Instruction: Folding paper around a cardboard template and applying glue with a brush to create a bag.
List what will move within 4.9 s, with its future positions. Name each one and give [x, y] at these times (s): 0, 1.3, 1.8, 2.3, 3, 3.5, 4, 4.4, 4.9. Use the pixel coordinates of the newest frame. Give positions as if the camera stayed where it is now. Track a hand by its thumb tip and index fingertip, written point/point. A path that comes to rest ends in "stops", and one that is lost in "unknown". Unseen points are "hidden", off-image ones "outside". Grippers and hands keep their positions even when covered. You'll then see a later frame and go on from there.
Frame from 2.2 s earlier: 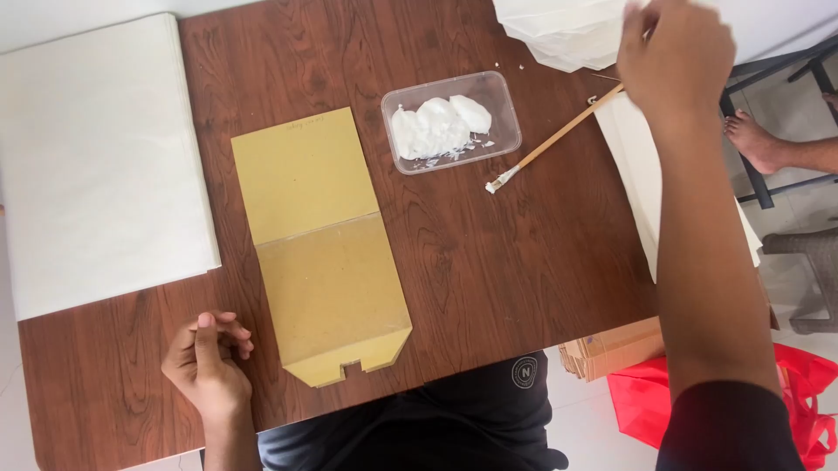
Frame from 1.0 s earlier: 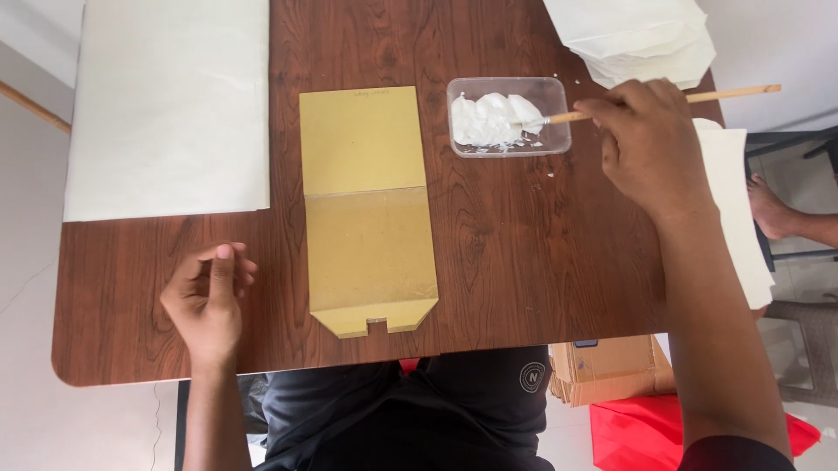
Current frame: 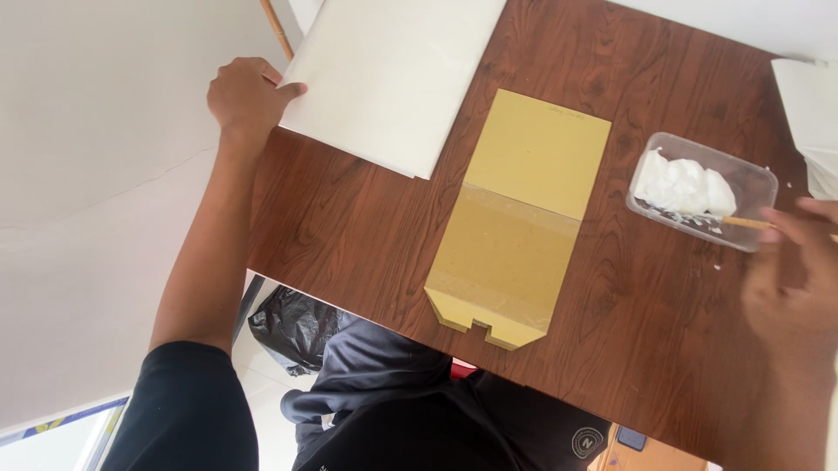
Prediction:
yellow cardboard template: [519, 215] [519, 215] [519, 215] [519, 215] [519, 215] [523, 216] [395, 118] [416, 193] [487, 239]
wooden glue brush: [792, 229] [803, 263] stops
white paper sheet: [386, 72] hidden outside [537, 399] [565, 371] [610, 399] [583, 369] [528, 310] [559, 320]
right hand: [763, 220]/[748, 212] [569, 240]/[574, 212] [601, 454]/[473, 311] unknown

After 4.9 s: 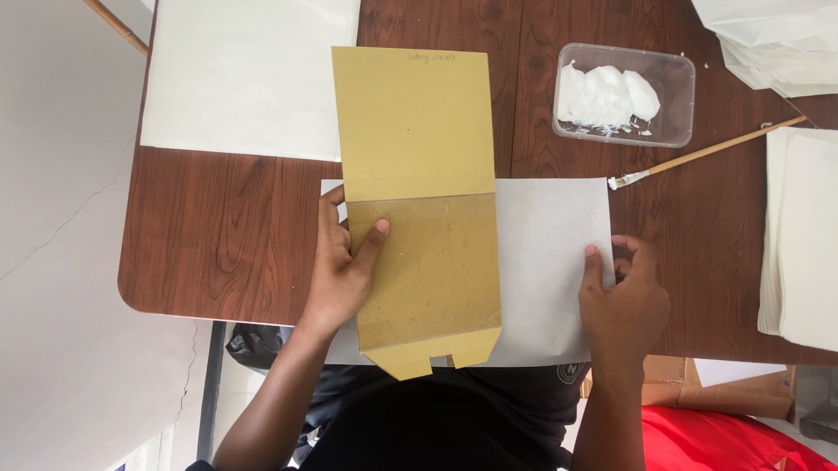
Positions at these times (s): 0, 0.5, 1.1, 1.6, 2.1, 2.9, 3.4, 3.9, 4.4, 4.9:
yellow cardboard template: [422, 212] [448, 231] [448, 233] [497, 218] [476, 212] [482, 222] [538, 225] [553, 234] [518, 216] [508, 179]
wooden glue brush: [708, 152] [708, 152] [716, 151] [787, 76] [736, 94] [726, 80] stops
white paper sheet: [517, 272] [567, 274] [567, 274] [567, 274] [567, 274] [567, 274] [567, 274] [439, 257] [426, 262] [426, 262]
left hand: [381, 229]/[361, 190] [413, 238]/[395, 208] [412, 241]/[392, 214] [462, 223]/[439, 193] [442, 231]/[416, 203] [446, 235]/[432, 194] [473, 252]/[463, 201] [405, 265]/[395, 216] [393, 275]/[382, 222] [393, 278]/[381, 225]
right hand: [600, 250]/[620, 244] [675, 236]/[675, 214] [722, 163]/[697, 157] [737, 115]/[711, 82] [699, 124]/[696, 112] [633, 150]/[631, 137] [592, 252]/[592, 218] [605, 254]/[614, 228] [571, 240]/[581, 208] [557, 215]/[577, 179]

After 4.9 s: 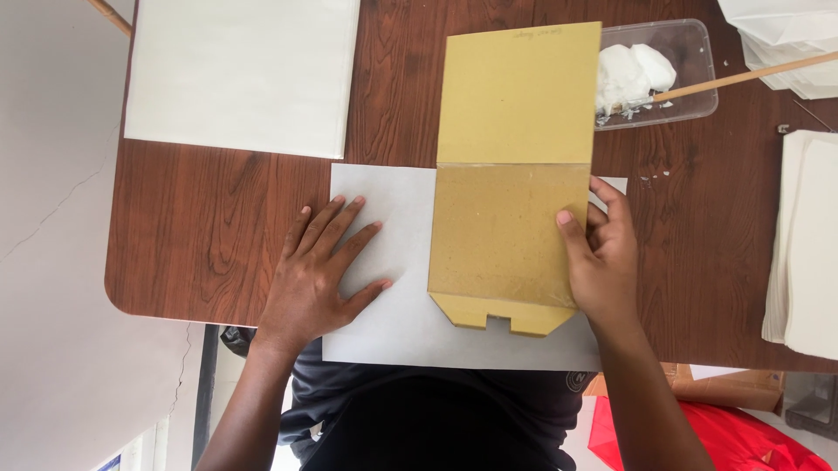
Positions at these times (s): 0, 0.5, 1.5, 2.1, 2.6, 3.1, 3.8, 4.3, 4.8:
yellow cardboard template: [513, 181] [509, 177] [509, 177] [509, 177] [495, 176] [505, 181] [529, 185] [530, 186] [526, 193]
wooden glue brush: [736, 79] [736, 79] [743, 219] [784, 269] [777, 262] stops
clear plastic tub of white glue: [647, 73] [647, 73] [686, 141] [750, 169] stops
white paper sheet: [419, 266] [419, 266] [419, 266] [419, 266] [419, 266] [419, 266] [419, 266] [419, 266] [440, 279]
left hand: [391, 281]/[378, 226] [390, 277]/[376, 227] [395, 279]/[382, 230] [392, 279]/[379, 229] [387, 277]/[372, 226] [388, 277]/[373, 226] [387, 277]/[371, 226] [368, 291]/[355, 247] [336, 337]/[324, 379]
right hand: [563, 218]/[585, 180] [623, 175]/[657, 152] [692, 200]/[700, 217] [723, 229]/[739, 239] [494, 311]/[499, 246] [505, 311]/[506, 288] [523, 313]/[529, 296] [524, 292]/[529, 254] [524, 302]/[529, 264]

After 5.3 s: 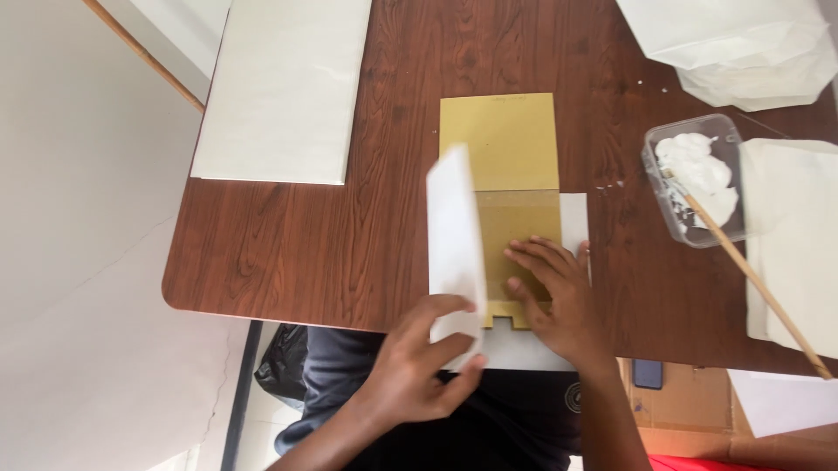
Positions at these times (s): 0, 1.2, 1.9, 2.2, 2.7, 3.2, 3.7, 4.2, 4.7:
white paper sheet: [454, 249] [497, 269] [502, 271] [502, 270] [505, 269] stops
left hand: [477, 357]/[464, 350] [450, 224]/[449, 192] [447, 214]/[446, 193] [449, 214]/[445, 195] [453, 219]/[449, 193] [454, 236]/[453, 196] stops
right hand: [512, 283]/[509, 255] [543, 257]/[548, 243] [549, 257]/[551, 248] [549, 258]/[550, 249] [550, 257]/[550, 247] [557, 264]/[551, 244] [440, 302]/[451, 249] [441, 339]/[443, 275] [472, 350]/[448, 319]

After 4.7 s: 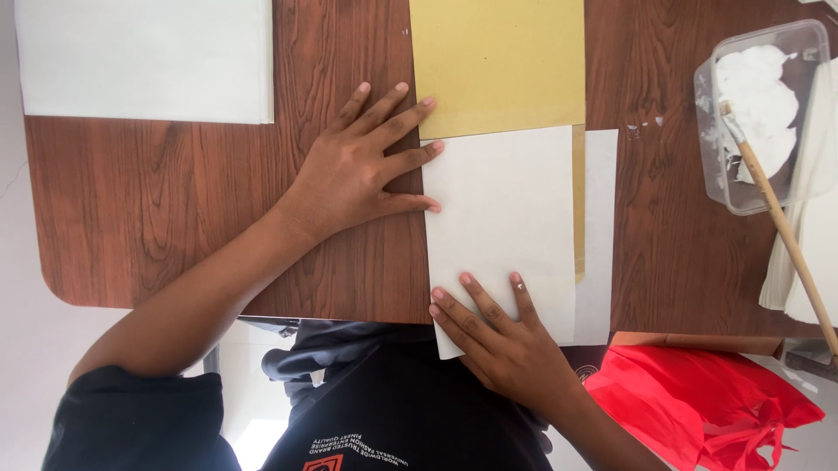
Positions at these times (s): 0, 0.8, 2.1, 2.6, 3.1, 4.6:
white paper sheet: [508, 239] [459, 194] stops
left hand: [441, 204]/[436, 149] [396, 187]/[386, 99] [396, 211]/[384, 96] [397, 204]/[390, 94] [394, 207]/[391, 90] [409, 233]/[414, 115]
right hand: [459, 338]/[431, 308] [398, 350]/[393, 273] [354, 408]/[383, 319] [387, 192]/[398, 121] [411, 193]/[430, 116] [424, 170]/[453, 94]

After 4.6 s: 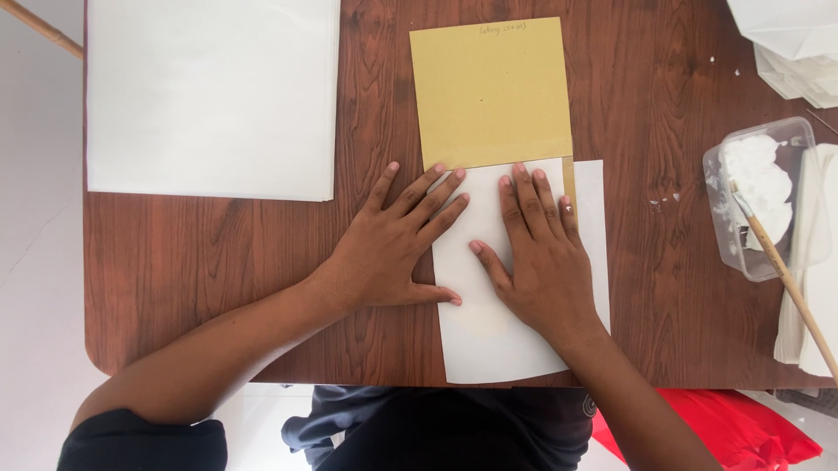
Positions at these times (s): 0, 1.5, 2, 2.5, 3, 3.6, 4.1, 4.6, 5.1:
white paper sheet: [511, 271] [516, 263] [510, 272] [513, 270] [519, 266] [528, 267] [531, 275] [523, 262] [511, 270]
left hand: [463, 304]/[467, 196] [460, 308]/[470, 193] [456, 307]/[467, 195] [460, 272]/[469, 197] [463, 276]/[472, 196] [479, 317]/[475, 194] [545, 266]/[546, 190] [554, 279]/[562, 194] [541, 288]/[557, 199]
right hand: [475, 244]/[503, 178] [449, 306]/[464, 232] [495, 357]/[540, 276] [416, 400]/[440, 312] [437, 452]/[453, 373] [502, 370]/[516, 315] [511, 375]/[521, 320] [613, 295]/[625, 280] [581, 297]/[589, 285]

